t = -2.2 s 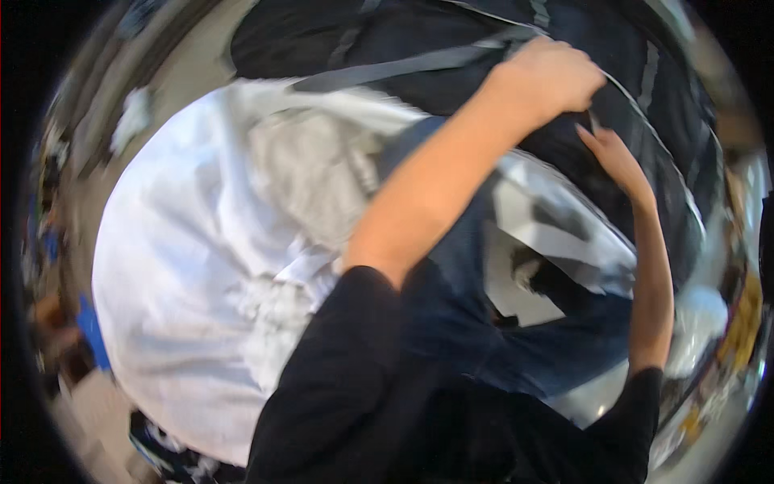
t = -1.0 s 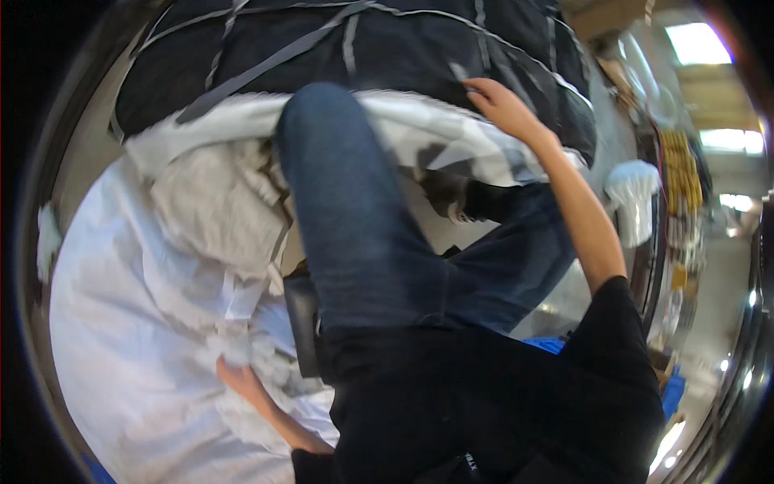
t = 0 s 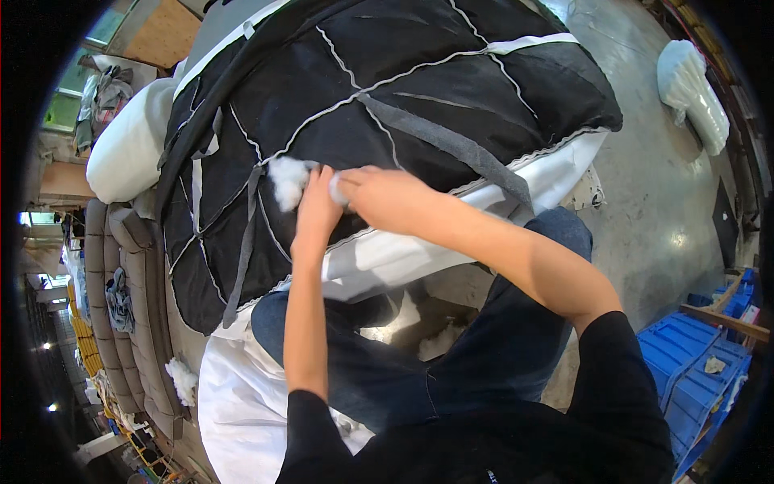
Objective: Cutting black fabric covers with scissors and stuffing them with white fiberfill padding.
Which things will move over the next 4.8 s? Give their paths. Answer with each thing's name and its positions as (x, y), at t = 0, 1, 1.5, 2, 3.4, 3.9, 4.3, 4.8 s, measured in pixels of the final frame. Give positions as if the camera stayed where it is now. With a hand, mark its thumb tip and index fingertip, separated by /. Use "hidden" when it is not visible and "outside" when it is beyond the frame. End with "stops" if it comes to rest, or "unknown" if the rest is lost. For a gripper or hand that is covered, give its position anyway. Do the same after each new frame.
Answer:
clump of white fiberfill: (302, 184) (331, 179) (320, 187) (329, 182) (333, 185) (337, 178) hidden hidden
left hand: (334, 193)/(332, 172) (350, 186)/(337, 163) (314, 182)/(299, 171) (326, 183)/(315, 164) (323, 181)/(315, 173) (329, 166)/(326, 154) (311, 154)/(312, 148) (295, 175)/(293, 170)
right hand: (361, 207)/(350, 192) (371, 213)/(367, 198) (366, 217)/(363, 197) (337, 226)/(328, 203) (360, 209)/(344, 189) (353, 191)/(339, 177) (348, 179)/(344, 171) (308, 172)/(311, 178)

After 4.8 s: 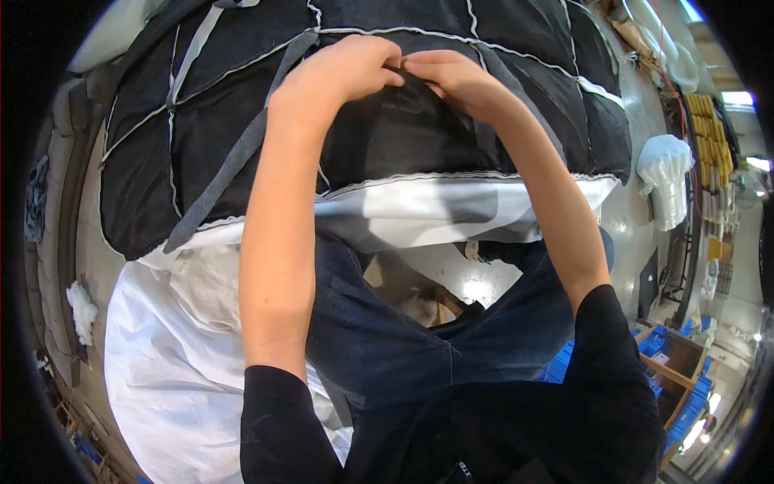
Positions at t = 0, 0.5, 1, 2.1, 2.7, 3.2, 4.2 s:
clump of white fiberfill: hidden hidden (344, 436) (261, 454) (272, 396) (392, 81) hidden
left hand: (394, 74)/(388, 68) (313, 102)/(315, 81) (372, 414)/(348, 422) (307, 454)/(293, 461) (292, 463)/(279, 459) (360, 177)/(361, 144) (390, 94)/(396, 73)
right hand: (405, 79)/(396, 88) (419, 77)/(404, 78) (480, 169)/(471, 148) (285, 454)/(268, 443) (295, 376)/(282, 369) (407, 103)/(403, 84) (479, 185)/(473, 146)

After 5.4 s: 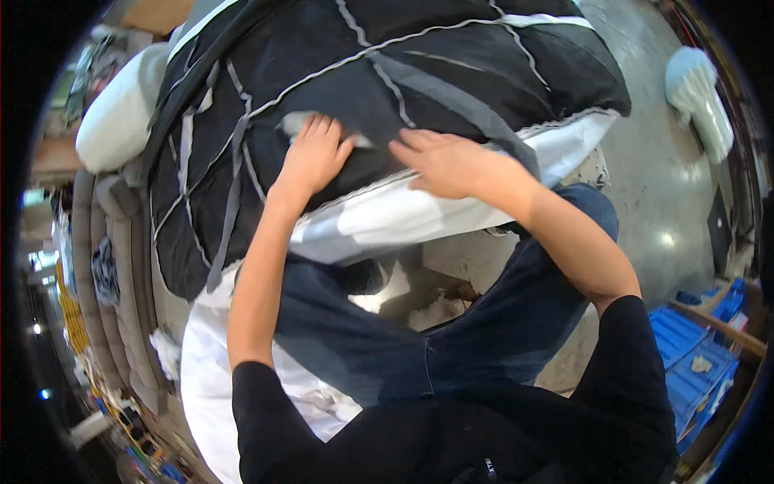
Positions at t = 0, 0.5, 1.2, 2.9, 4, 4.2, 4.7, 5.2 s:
clump of white fiberfill: hidden (356, 471) (307, 461) hidden hidden hidden hidden hidden
clump of white fiberfill: hidden hidden hidden hidden (303, 399) (255, 387) (241, 243) hidden
left hand: (338, 151)/(328, 129) (364, 427)/(343, 439) (312, 439)/(307, 441) (308, 180)/(289, 150) (318, 407)/(307, 408) (280, 409)/(263, 403) (265, 410)/(250, 404) (247, 229)/(236, 210)
right hand: (412, 188)/(392, 146) (415, 166)/(391, 126) (264, 368)/(249, 356) (298, 128)/(287, 117) (318, 232)/(314, 198) (272, 405)/(243, 384) (265, 243)/(239, 245) (300, 132)/(285, 127)

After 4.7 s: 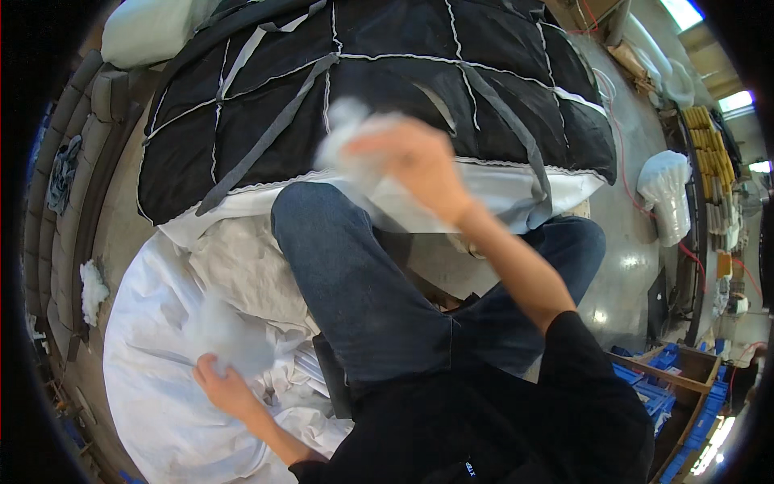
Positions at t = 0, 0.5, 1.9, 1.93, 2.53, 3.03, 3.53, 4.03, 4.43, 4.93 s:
clump of white fiberfill: hidden hidden hidden hidden (265, 384) (290, 297) (414, 148) (395, 75) (392, 84) hidden
left hand: (230, 372)/(215, 359) (342, 147)/(334, 126) (353, 102)/(355, 91) (345, 100)/(345, 89) (271, 388)/(258, 393) (326, 348)/(306, 336) (407, 155)/(396, 123) (412, 106)/(413, 95) (395, 96)/(392, 75) (381, 109)/(385, 100)
right hand: (384, 160)/(359, 148) (379, 104)/(365, 93) (399, 111)/(385, 99) (425, 118)/(412, 104) (513, 215)/(506, 189) (365, 316)/(338, 247) (414, 172)/(412, 140) (402, 99)/(395, 97) (418, 108)/(410, 107) (410, 120)/(394, 101)

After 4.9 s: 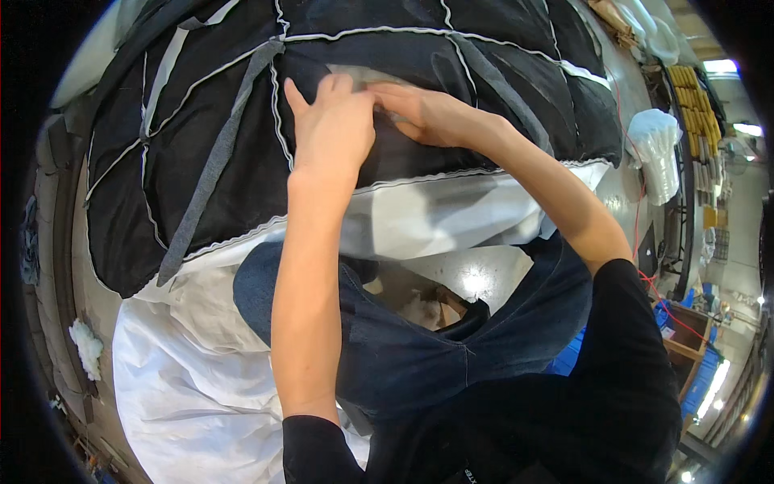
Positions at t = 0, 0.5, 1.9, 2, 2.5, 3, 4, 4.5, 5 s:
left hand: (351, 112)/(354, 96) (347, 135)/(301, 82) (311, 94)/(300, 115) (312, 92)/(300, 114) (305, 93)/(293, 108) (308, 94)/(300, 102) (429, 134)/(431, 129) (442, 143)/(423, 148) (412, 114)/(411, 97)
right hand: (391, 119)/(367, 97) (409, 96)/(390, 77) (310, 141)/(325, 126) (311, 140)/(335, 126) (380, 95)/(375, 91) (390, 107)/(369, 86) (475, 124)/(474, 96) (503, 157)/(496, 139) (513, 143)/(507, 136)

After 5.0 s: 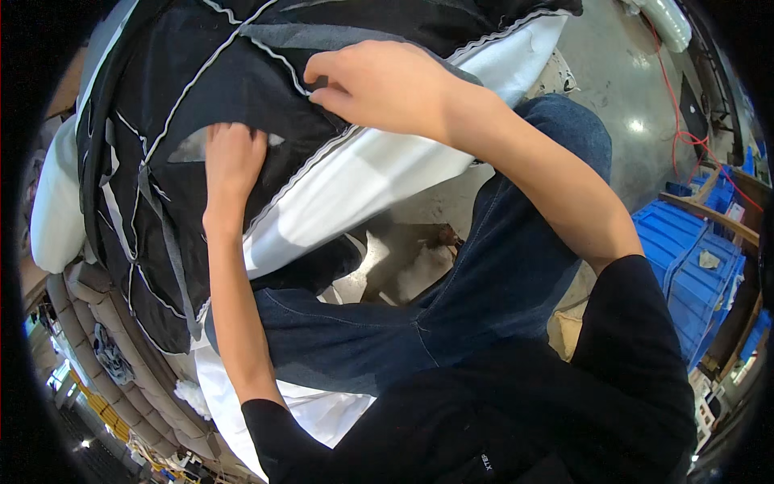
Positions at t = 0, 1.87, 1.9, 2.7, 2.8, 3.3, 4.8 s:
small tuft of white fiberfill: hidden hidden hidden (352, 370) (360, 374) (295, 398) hidden
left hand: (252, 128)/(245, 112) (348, 413)/(335, 419) (368, 406)/(357, 413) (361, 355)/(354, 352) (366, 361)/(361, 361) (298, 390)/(284, 390) (247, 124)/(234, 101)
right hand: (318, 96)/(322, 85) (350, 78)/(330, 53) (357, 74)/(332, 49) (349, 147)/(335, 133) (354, 153)/(335, 144) (358, 164)/(349, 149) (377, 216)/(377, 191)

